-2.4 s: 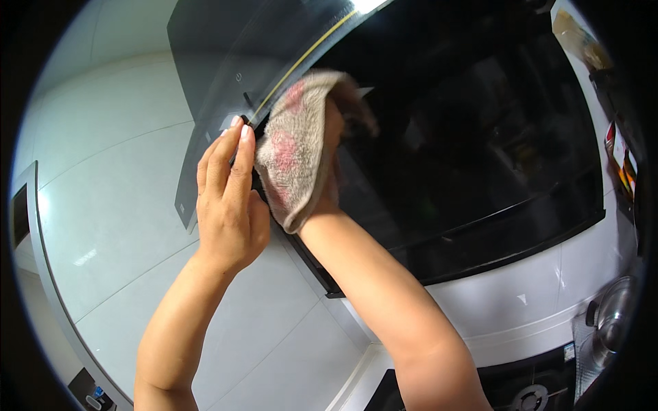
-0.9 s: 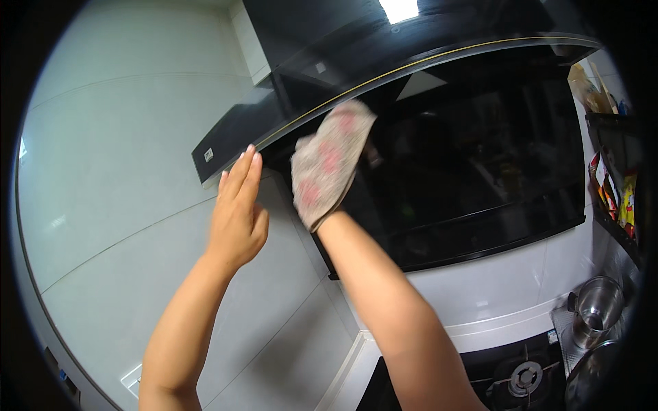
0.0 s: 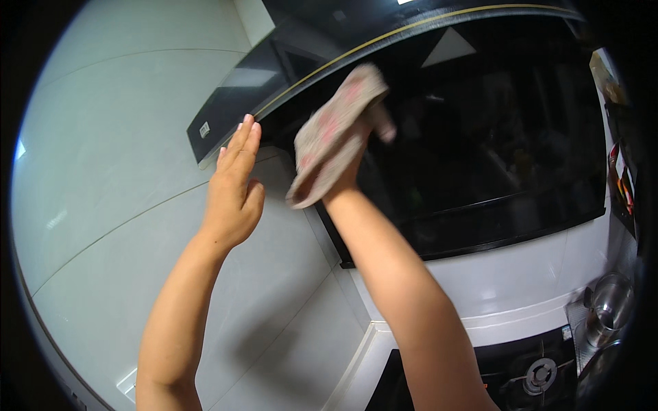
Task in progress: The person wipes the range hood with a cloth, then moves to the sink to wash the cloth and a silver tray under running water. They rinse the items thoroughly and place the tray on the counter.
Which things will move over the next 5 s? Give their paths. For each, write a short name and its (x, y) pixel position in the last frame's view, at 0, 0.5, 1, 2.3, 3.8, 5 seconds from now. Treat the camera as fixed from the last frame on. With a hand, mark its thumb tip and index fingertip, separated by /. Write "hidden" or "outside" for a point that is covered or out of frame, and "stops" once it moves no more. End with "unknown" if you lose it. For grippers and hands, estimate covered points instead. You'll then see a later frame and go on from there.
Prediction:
beige cloth with pink patches: (337, 134) (350, 106) (382, 88) (460, 51) (426, 64) (431, 81)
left hand: (243, 184)/(261, 122) (238, 189)/(259, 126) (240, 192)/(263, 125) (246, 192)/(263, 124) (238, 193)/(248, 122) (263, 193)/(265, 125)
right hand: (324, 112)/(326, 99) (331, 103)/(343, 80) (399, 53)/(386, 43) (422, 22)/(439, 11) (402, 68)/(421, 43) (434, 95)/(438, 77)

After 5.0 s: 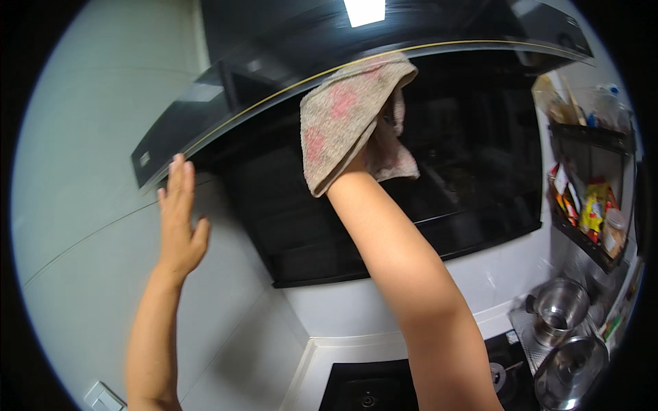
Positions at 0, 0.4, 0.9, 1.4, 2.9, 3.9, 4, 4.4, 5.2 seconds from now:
beige cloth with pink patches: (350, 115) (236, 164) (216, 185) (247, 262) hidden hidden hidden hidden hidden
left hand: (192, 220)/(192, 160) (185, 220)/(197, 158) (186, 213)/(189, 162) (218, 270)/(203, 253) unknown
right hand: (351, 129)/(357, 111) (238, 148)/(236, 127) (180, 177)/(168, 157) (225, 243)/(232, 240) unknown

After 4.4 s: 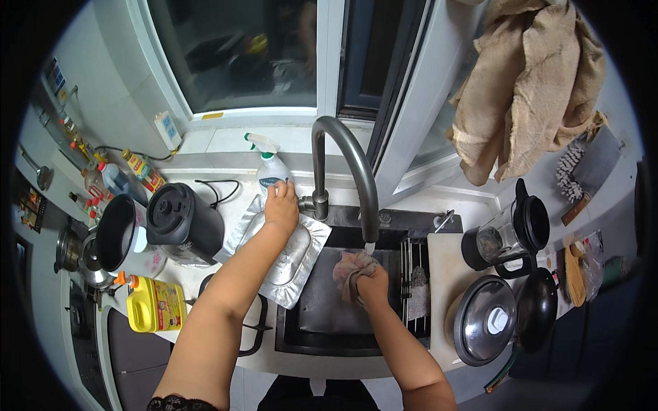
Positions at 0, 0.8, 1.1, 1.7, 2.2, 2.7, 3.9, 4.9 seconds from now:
beige cloth with pink patches: (352, 273) (365, 289) (353, 287) (359, 291) (356, 292) (350, 293) (357, 288) (361, 292)
left hand: (293, 204)/(291, 190) (357, 269)/(360, 270) (341, 269)/(344, 274) (351, 271)/(365, 279) (345, 276)/(352, 274) (336, 273)/(349, 277) (339, 279)/(337, 268) (352, 287)/(354, 279)
right hand: (356, 273)/(350, 258) (370, 283)/(370, 273) (348, 286)/(354, 278) (361, 301)/(357, 281) (369, 273)/(353, 284) (355, 282)/(355, 283) (373, 281)/(374, 279) (362, 275)/(359, 278)

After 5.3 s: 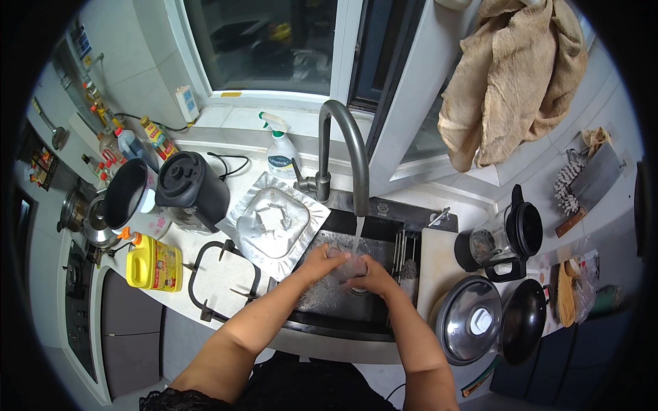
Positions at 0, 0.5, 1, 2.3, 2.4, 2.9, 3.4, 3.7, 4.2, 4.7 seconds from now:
beige cloth with pink patches: (351, 268) (353, 274) (346, 261) (347, 289) (344, 293) (338, 296) (339, 288) (335, 292) (329, 299) (322, 305)
left hand: (344, 254)/(339, 256) (349, 256)/(347, 252) (344, 263)/(343, 260) (334, 276)/(348, 281) (339, 276)/(350, 287) (350, 307)/(345, 304) (351, 305)/(344, 305) (350, 308)/(340, 304) (349, 311)/(340, 308) (312, 279)/(310, 281)
right hand: (348, 272)/(350, 263) (348, 257)/(347, 252) (340, 273)/(344, 260) (365, 278)/(350, 276) (359, 277)/(352, 277) (334, 278)/(343, 276) (337, 276)/(344, 280) (339, 281)/(344, 283) (338, 285)/(343, 287) (353, 292)/(362, 290)

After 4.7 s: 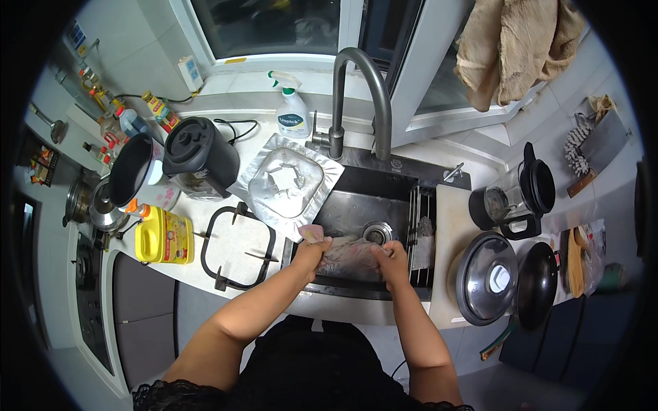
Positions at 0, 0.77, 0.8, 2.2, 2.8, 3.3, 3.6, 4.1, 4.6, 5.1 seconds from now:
beige cloth with pink patches: (347, 257) (379, 307) (380, 305) (369, 305) stops
silver foil tray: (286, 184) (286, 184) (286, 184) (355, 228) (348, 221) (355, 238) (354, 237) (356, 221) (355, 204) (355, 207)
left hand: (329, 238)/(327, 240) (342, 278)/(334, 258) (337, 273)/(331, 253) (310, 146)/(317, 125) (309, 149)/(310, 131) (363, 201)/(353, 197) (355, 220)/(351, 219) (345, 209)/(361, 218) (346, 209)/(363, 216) (336, 202)/(353, 204)
right hand: (372, 249)/(380, 248) (367, 315)/(381, 295) (364, 315)/(379, 295) (376, 218)/(375, 219) (361, 212)/(365, 211) (358, 233)/(364, 239) (366, 222)/(372, 223) (348, 213)/(348, 214) (342, 219)/(354, 217) (367, 229)/(372, 230)

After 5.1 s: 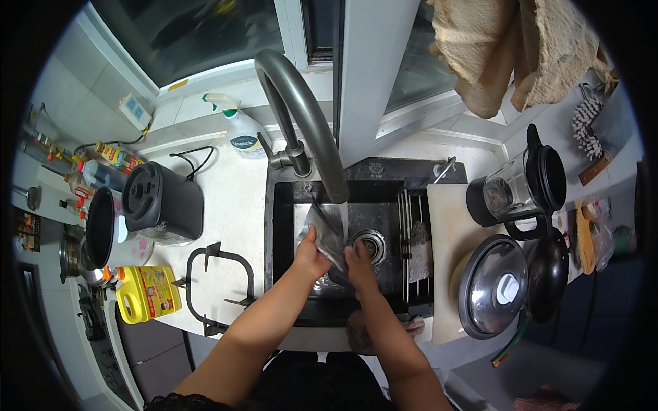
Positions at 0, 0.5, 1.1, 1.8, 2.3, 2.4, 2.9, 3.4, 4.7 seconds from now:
silver foil tray: (328, 236) (328, 254) (326, 248) (325, 235) (326, 240) (325, 243) (331, 236) (331, 244) (325, 250)
black square burner grate: (220, 290) (220, 290) (220, 290) (220, 290) (215, 293) (216, 293) (210, 293) (199, 288) (198, 287)
left hand: (311, 225)/(332, 223) (290, 245)/(290, 236) (288, 243)/(285, 247) (315, 273)/(304, 260) (262, 300)/(255, 293) (264, 301)/(257, 298) (255, 297)/(257, 299) (241, 290)/(241, 291) (333, 242)/(354, 239)
right hand: (351, 248)/(359, 245) (366, 262)/(374, 250) (366, 252)/(370, 242) (359, 240)/(363, 228) (358, 237)/(363, 226) (359, 235)/(363, 224) (362, 222)/(364, 220) (363, 228)/(363, 228) (350, 239)/(362, 229)

